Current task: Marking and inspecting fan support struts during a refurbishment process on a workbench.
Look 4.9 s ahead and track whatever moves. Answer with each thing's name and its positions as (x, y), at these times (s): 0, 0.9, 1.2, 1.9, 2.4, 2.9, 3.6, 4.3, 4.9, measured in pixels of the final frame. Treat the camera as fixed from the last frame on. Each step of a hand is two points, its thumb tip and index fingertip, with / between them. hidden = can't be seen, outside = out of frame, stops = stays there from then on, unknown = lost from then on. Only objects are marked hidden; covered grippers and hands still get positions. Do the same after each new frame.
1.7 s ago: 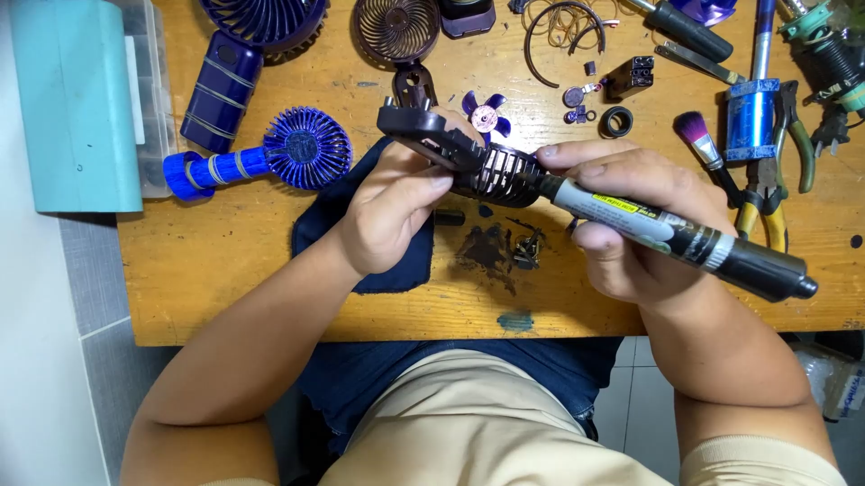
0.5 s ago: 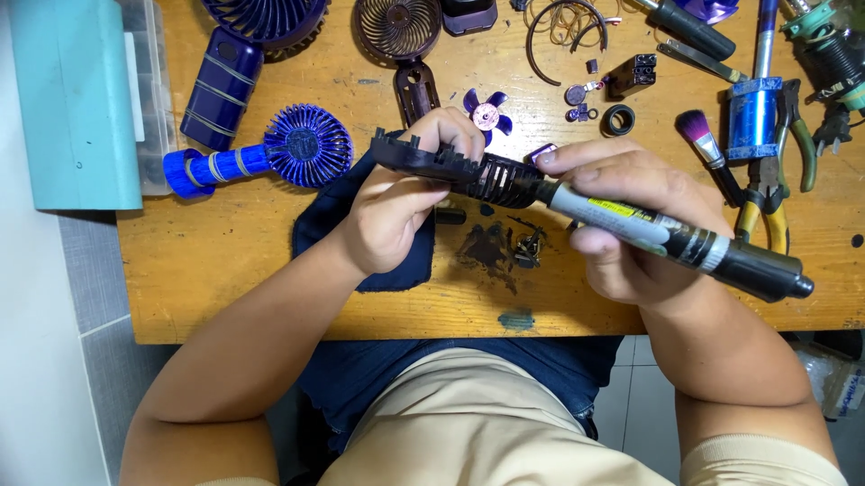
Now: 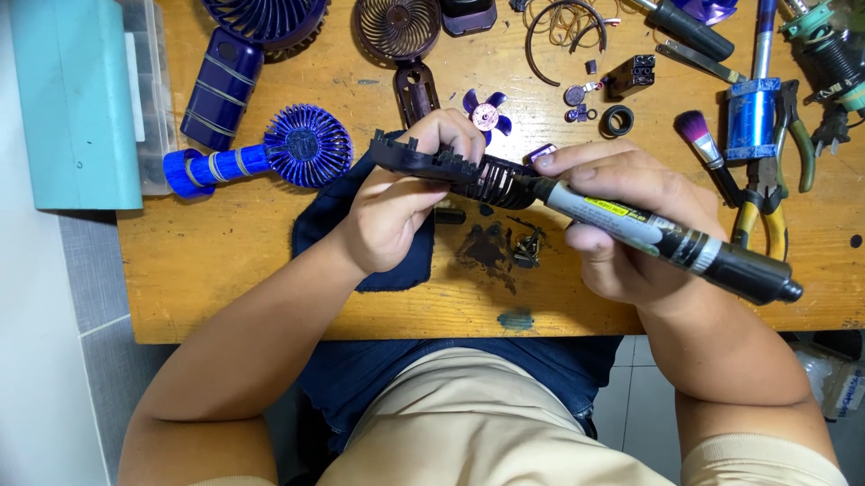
dark fan housing with grille and handle: (462, 173) (464, 177) (464, 178) (457, 172) (458, 174) (453, 170) (451, 159) (460, 147) (463, 143)
left hand: (448, 169)/(462, 173) (454, 173)/(460, 177) (452, 174)/(458, 179) (450, 171)/(453, 172) (448, 175)/(455, 172) (445, 174)/(454, 168) (440, 175)/(456, 163) (446, 169)/(483, 156) (451, 166)/(493, 161)

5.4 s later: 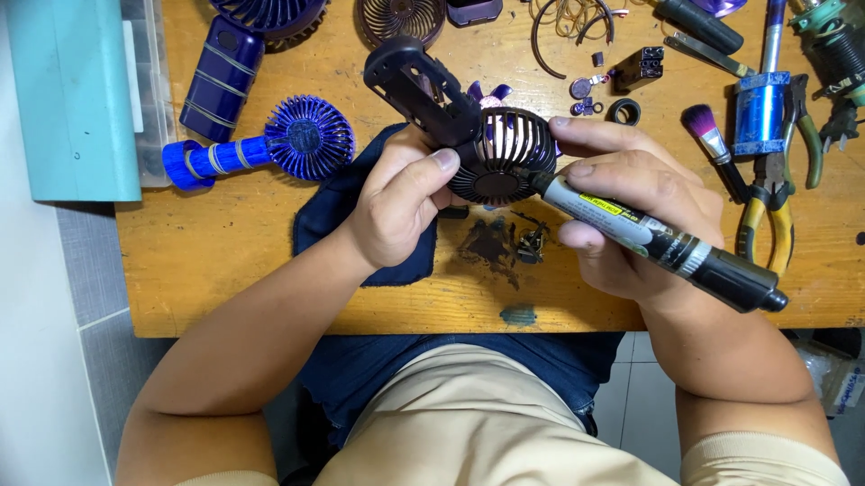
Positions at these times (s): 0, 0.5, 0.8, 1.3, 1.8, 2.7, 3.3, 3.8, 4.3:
black and grey marker with yellow label: (657, 242) (648, 241) (652, 240) (670, 229) (673, 218) (656, 221) (662, 220) (651, 229) (654, 229)
left hand: (455, 155)/(490, 153) (455, 154)/(478, 172) (454, 156)/(490, 150) (453, 153)/(493, 153) (449, 138)/(489, 112) (459, 145)/(495, 121) (462, 145)/(496, 108) (450, 141)/(497, 127) (453, 143)/(499, 142)
right hand: (568, 233)/(576, 177) (558, 234)/(568, 178) (565, 230)/(573, 177) (591, 221)/(589, 169) (598, 218)/(601, 159) (567, 214)/(577, 160) (576, 210)/(586, 154) (565, 223)/(573, 168) (561, 220)/(572, 168)

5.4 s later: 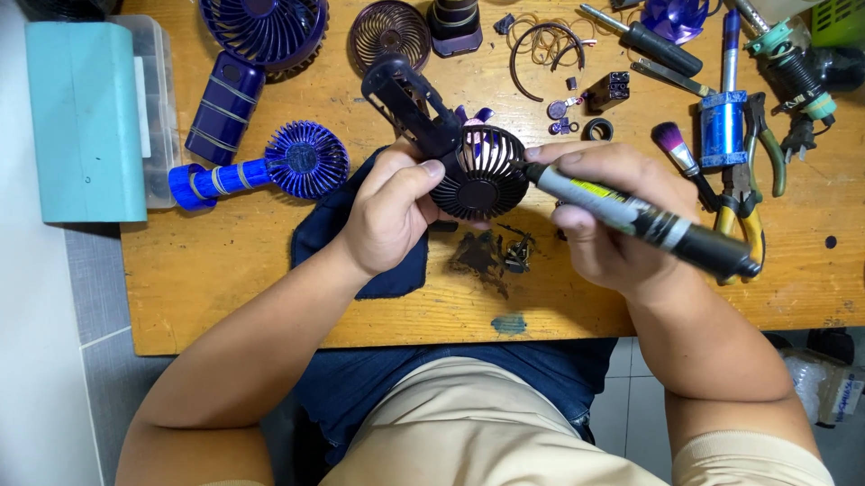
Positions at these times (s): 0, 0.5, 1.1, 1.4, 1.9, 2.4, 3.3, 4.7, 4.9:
dark fan housing with grille and handle: (451, 146) (446, 148) (448, 150) (448, 157) (447, 156) (447, 159) (446, 166) (446, 171) (439, 165)
black and grey marker with yellow label: (635, 219) (632, 230) (641, 225) (645, 225) (630, 242) (644, 230) (645, 233) (654, 225) (656, 222)
left hand: (441, 164)/(477, 167) (438, 170)/(474, 154) (438, 173)/(475, 156) (436, 181)/(463, 158) (436, 177)/(470, 162) (434, 178)/(468, 158) (436, 186)/(462, 161) (435, 191)/(457, 166) (427, 188)/(446, 161)
right hand: (561, 214)/(566, 168) (552, 226)/(554, 177) (567, 222)/(570, 173) (570, 227)/(567, 176) (551, 238)/(552, 190) (571, 228)/(572, 179) (567, 230)/(567, 181) (578, 222)/(575, 175) (584, 220)/(580, 168)

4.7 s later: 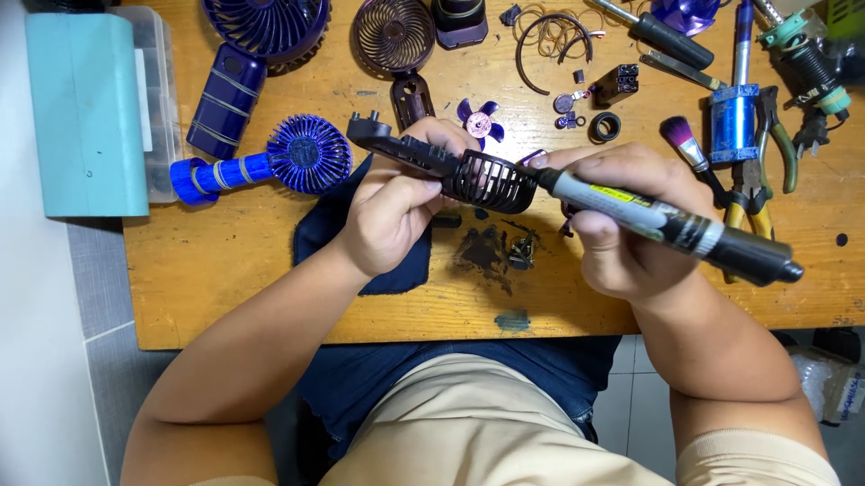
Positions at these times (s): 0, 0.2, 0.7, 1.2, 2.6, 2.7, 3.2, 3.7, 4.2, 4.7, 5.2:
dark fan housing with grille and handle: (449, 166) (442, 160) (438, 160) (440, 161) (441, 154) (442, 151) (443, 146) (445, 143) stops
black and grey marker with yellow label: (662, 223) (665, 220) (647, 222) (654, 214) (653, 224) (653, 220) (646, 235) (645, 232) (636, 238) stops
left hand: (438, 187)/(460, 161) (430, 183)/(449, 156) (429, 183)/(450, 157) (432, 184)/(452, 160) (430, 179)/(446, 151) (433, 176)/(449, 150) (431, 168)/(454, 135) (432, 169)/(463, 144) (434, 166)/(466, 146) (438, 168)/(470, 148) (441, 168)/(475, 155)
right hand: (584, 219)/(581, 171) (591, 218)/(587, 164) (574, 218)/(569, 170) (580, 211)/(575, 166) (574, 228)/(569, 174) (580, 225)/(573, 171) (568, 231)/(569, 180) (567, 226)/(570, 174) (558, 234)/(565, 182) stops

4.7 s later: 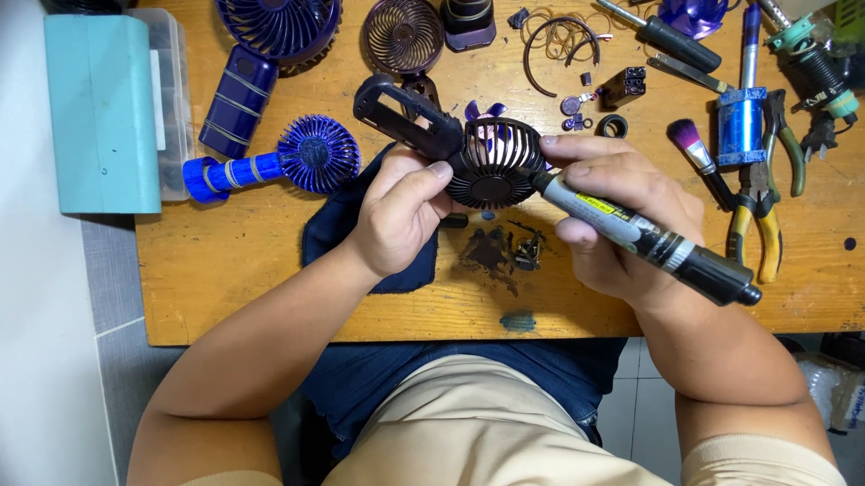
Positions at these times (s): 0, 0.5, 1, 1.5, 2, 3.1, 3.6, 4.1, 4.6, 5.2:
black and grey marker with yellow label: (639, 236) (639, 240) (622, 245) (657, 224) (622, 231) (657, 222) (666, 217) stops
left hand: (446, 169)/(478, 150) (449, 169)/(483, 156) (449, 167)/(485, 160) (450, 164)/(494, 154) (449, 161)/(495, 154) (450, 165)/(492, 164) (448, 169)/(488, 158) (443, 173)/(476, 151) (443, 173)/(480, 156) (437, 177)/(462, 137)
right hand: (563, 231)/(572, 180) (561, 230)/(574, 181) (546, 239)/(557, 184) (588, 219)/(588, 169) (547, 225)/(558, 176) (581, 211)/(585, 161) (594, 212)/(590, 162) (590, 218)/(587, 171) (594, 214)/(590, 166) (601, 222)/(592, 170)

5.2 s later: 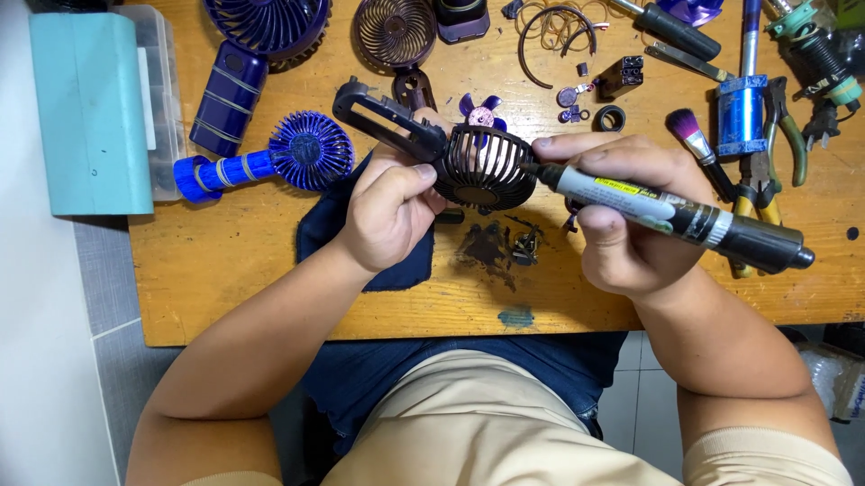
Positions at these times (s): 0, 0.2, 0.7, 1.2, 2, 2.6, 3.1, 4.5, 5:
dark fan housing with grille and handle: (441, 150) (441, 150) (439, 154) (436, 157) (437, 160) (436, 160) (437, 145) (466, 153) (466, 157)
black and grey marker with yellow label: (668, 213) (663, 222) (672, 214) (668, 227) (674, 216) (669, 217) (624, 173) (673, 179) (662, 181)
left hand: (431, 172)/(456, 132) (434, 173)/(458, 146) (432, 180)/(446, 154) (431, 183)/(447, 154) (433, 187)/(445, 163) (434, 186)/(443, 158) (434, 168)/(452, 150) (477, 183)/(479, 111) (472, 179)/(484, 115)
right hand: (596, 217)/(587, 163) (582, 220)/(583, 170) (597, 215)/(590, 167) (587, 229)/(583, 176) (597, 217)/(588, 169) (593, 217)/(589, 174) (537, 203)/(587, 129) (586, 173)/(578, 134) (576, 180)/(566, 137)

